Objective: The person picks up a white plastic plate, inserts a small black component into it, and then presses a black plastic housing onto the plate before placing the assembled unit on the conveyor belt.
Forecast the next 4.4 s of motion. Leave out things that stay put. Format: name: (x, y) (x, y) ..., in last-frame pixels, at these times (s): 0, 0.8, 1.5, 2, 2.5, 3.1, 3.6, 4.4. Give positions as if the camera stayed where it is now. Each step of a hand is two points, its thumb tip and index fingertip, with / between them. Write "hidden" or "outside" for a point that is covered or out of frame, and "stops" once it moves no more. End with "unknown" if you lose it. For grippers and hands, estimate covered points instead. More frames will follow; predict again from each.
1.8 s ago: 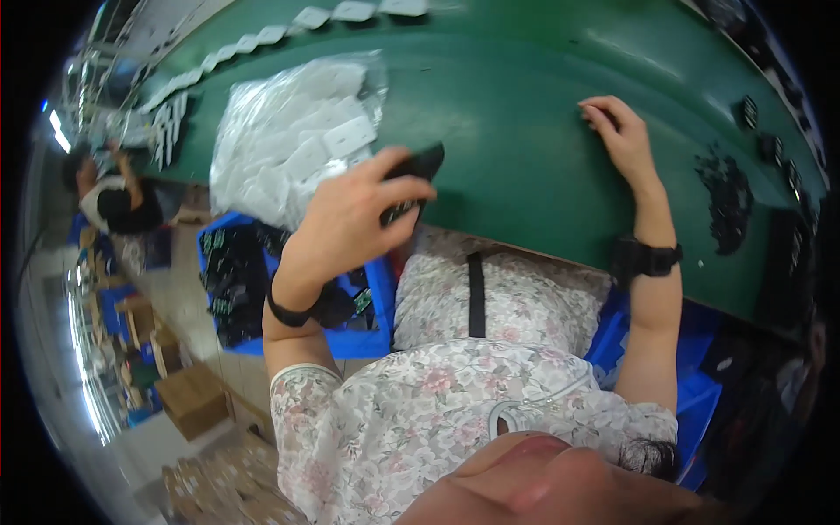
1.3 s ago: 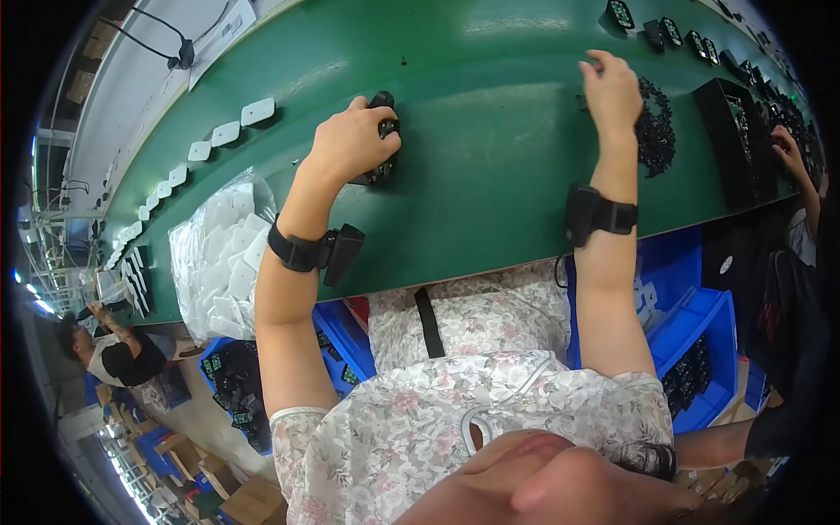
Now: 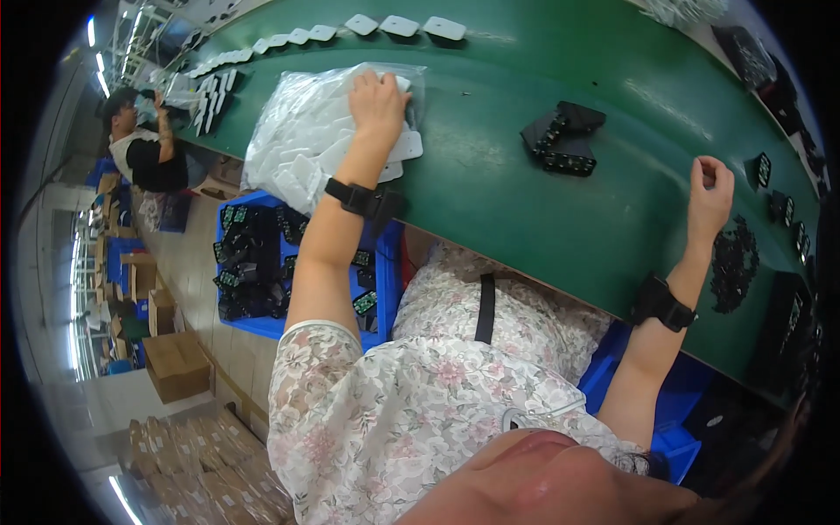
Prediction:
white plastic plate: (396, 84) (631, 135) (624, 148) (658, 146) (670, 165) (633, 234) (610, 241) (626, 233)
small black component: hidden (628, 149) (617, 152) hidden hidden (634, 225) hidden hidden
left hand: (402, 92)/(387, 84) (612, 141)/(627, 138) (610, 159)/(614, 146) (638, 173)/(627, 159) (647, 182)/(638, 170) (629, 207)/(636, 208) (616, 241)/(624, 207) (604, 246)/(637, 215)
right hand: (702, 160)/(704, 159) (635, 160)/(640, 157) (628, 164)/(632, 165) (655, 165)/(656, 164) (673, 171)/(677, 167) (747, 189)/(736, 184) (754, 198)/(755, 195) (717, 206)/(724, 209)

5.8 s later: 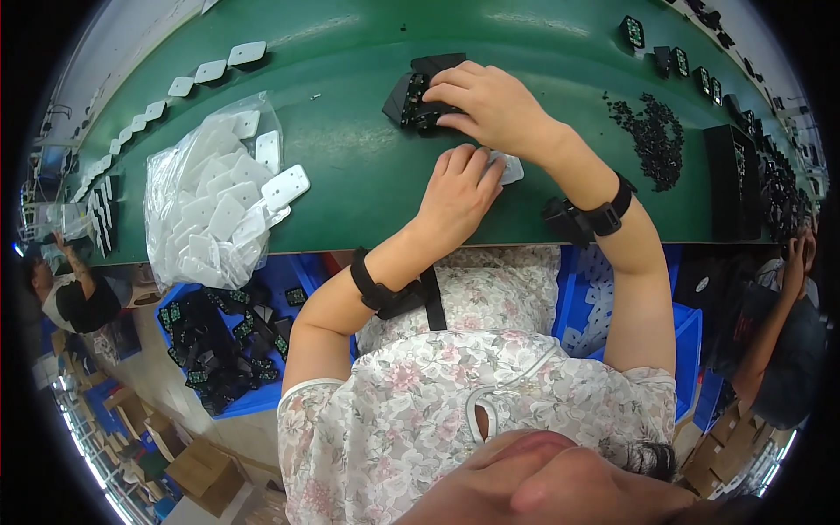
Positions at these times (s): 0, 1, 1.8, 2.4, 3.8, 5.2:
black plastic housing: (434, 113) (478, 173) (477, 179) (465, 144) (257, 70) hidden
white plastic plate: (504, 168) (442, 199) (446, 187) (448, 179) (255, 58) (253, 41)
white plastic plate: (285, 186) (285, 186) (285, 186) (285, 186) (285, 186) (496, 138)
left hand: (491, 187)/(499, 160) (439, 190)/(457, 152) (447, 216)/(461, 178) (473, 178)/(459, 169) (251, 57)/(243, 73) (489, 121)/(494, 115)
right hand: (448, 116)/(435, 96) (512, 184)/(487, 161) (502, 190)/(477, 174) (482, 162)/(478, 122) (492, 106)/(479, 106) (607, 85)/(611, 81)

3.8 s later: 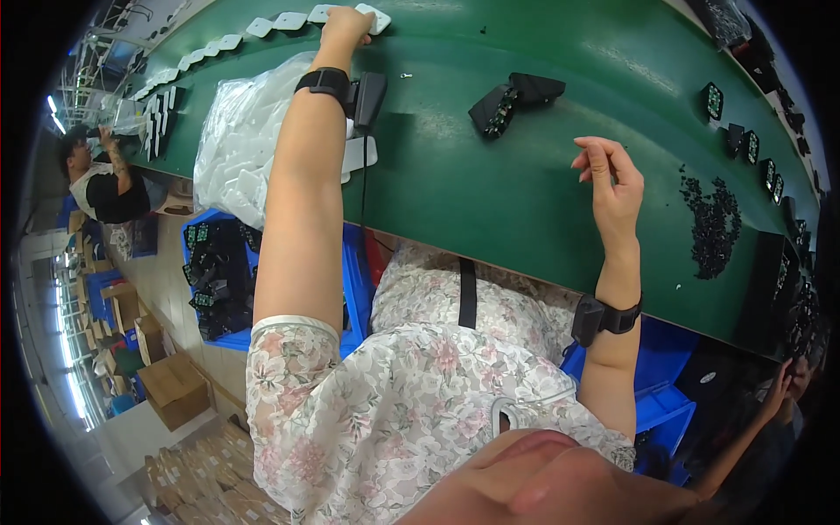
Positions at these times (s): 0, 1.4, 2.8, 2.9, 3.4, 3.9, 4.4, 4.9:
white plastic plate: (373, 18) outside stops
white plastic plate: (358, 154) (588, 175) (595, 134) (595, 130) (591, 129) (593, 143) (593, 154) (590, 160)
small black component: hidden hidden (589, 141) (584, 142) (580, 142) (584, 152) (588, 161) (585, 160)
left hand: (367, 16)/(354, 28) (583, 156)/(589, 153) (575, 147)/(577, 118) (570, 149)/(576, 129) (576, 146)/(577, 141) (577, 152)/(575, 148) (580, 157)/(575, 156) (583, 161)/(580, 160)
right hand: (591, 144)/(579, 140) (686, 161)/(691, 159) (604, 150)/(614, 150) (598, 153)/(609, 152) (589, 144)/(598, 148) (589, 156)/(605, 144) (596, 157)/(599, 145) (587, 168)/(591, 161)

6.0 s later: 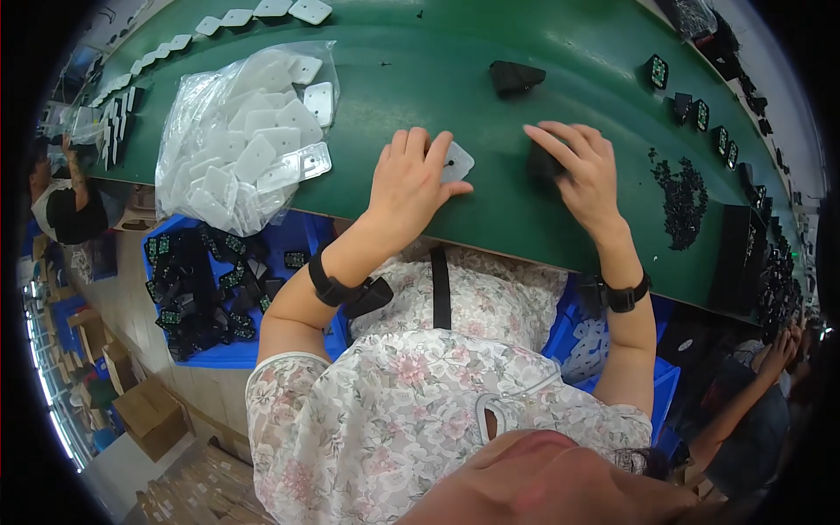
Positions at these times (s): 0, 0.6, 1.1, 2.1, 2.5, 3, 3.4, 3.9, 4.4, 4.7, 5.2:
black plastic housing: (545, 160) (585, 189) (509, 174) (522, 144) (515, 124) (353, 15) (351, 22) (341, 19) (328, 16) stops
white plastic plate: (453, 163) (515, 184) (495, 188) (523, 163) (504, 147) outside (352, 6) (341, 5) (329, 4) stops
small black component: hidden hidden hidden hidden hidden (390, 17) (390, 17) (390, 17) (425, 54) (448, 82) (488, 136)
left hand: (458, 182)/(450, 140) (499, 192)/(518, 168) (466, 173)/(497, 145) (503, 163)/(498, 140) (502, 151)/(505, 108) (355, 3)/(331, 9) (350, 6)/(340, 22) outside (395, 17)/(392, 16) (521, 122)/(513, 118) (481, 131)/(479, 131)
right hand: (568, 165)/(537, 128) (583, 200)/(595, 180) (527, 187)/(527, 156) (534, 157)/(534, 124) (507, 142)/(508, 108) (532, 105)/(532, 81) (527, 112)/(523, 91) (514, 115)/(511, 98) (520, 114)/(515, 96) (517, 118)/(513, 99) (498, 137)/(499, 132)

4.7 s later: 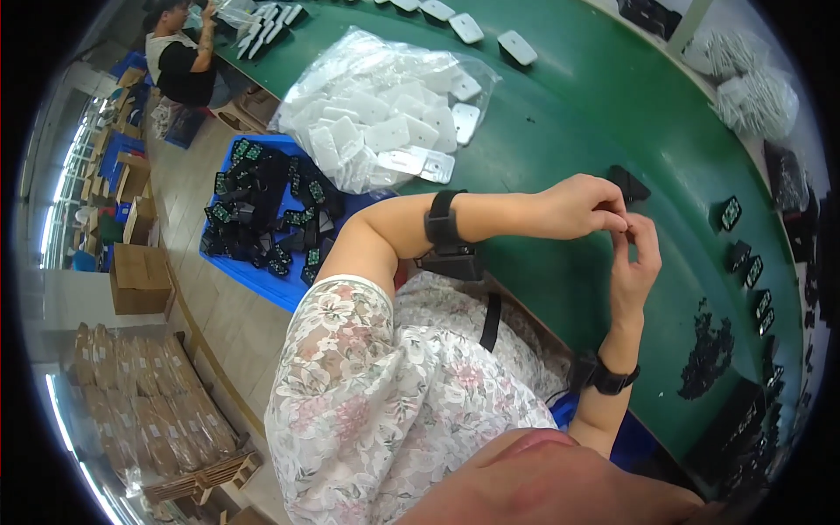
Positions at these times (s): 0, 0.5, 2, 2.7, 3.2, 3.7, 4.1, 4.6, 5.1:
white plastic plate: hidden hidden (620, 212) (626, 218) (628, 219) (624, 228) (629, 207) (632, 210) (634, 229)
small black component: (580, 163) (589, 224) (625, 212) (621, 222) (623, 225) (623, 217) (624, 211) (626, 214) (628, 223)
left hand: (621, 226)/(616, 219) (586, 217)/(584, 216) (621, 199)/(621, 201) (612, 226)/(616, 220) (612, 221)/(614, 220) (613, 225)/(616, 227) (618, 209)/(620, 212) (620, 209)/(621, 212) (617, 213)/(627, 206)
right hand: (619, 221)/(623, 204) (597, 229)/(600, 225) (633, 224)/(636, 223) (629, 229)/(634, 233) (623, 229)/(637, 234) (617, 238)/(629, 235) (623, 224)/(639, 217) (630, 222)/(652, 216) (632, 228)/(646, 231)

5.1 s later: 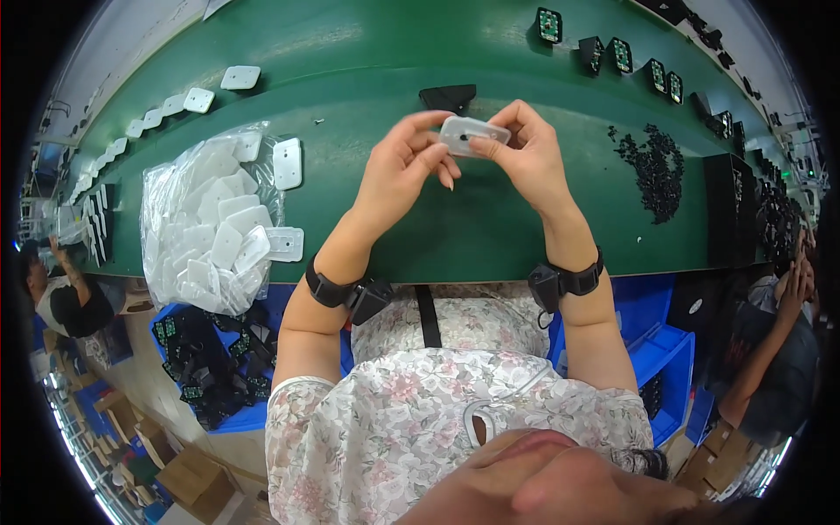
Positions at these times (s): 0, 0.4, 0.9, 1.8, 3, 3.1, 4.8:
black plastic housing: (448, 98) (448, 98) (539, 137) (538, 190) hidden hidden hidden
white plastic plate: (474, 136) (404, 142) (425, 150) (470, 164) (475, 169) stops
small black component: (465, 136) (400, 137) (425, 146) (472, 165) hidden hidden hidden
left hand: (444, 139)/(450, 123) (386, 112)/(390, 111) (423, 165)/(422, 130) (453, 178)/(466, 146) (457, 180)/(470, 149) stops
right hand: (471, 139)/(488, 128) (465, 114)/(425, 93) (533, 112)/(547, 106) (549, 199)/(547, 165) (488, 163)/(487, 160) stops

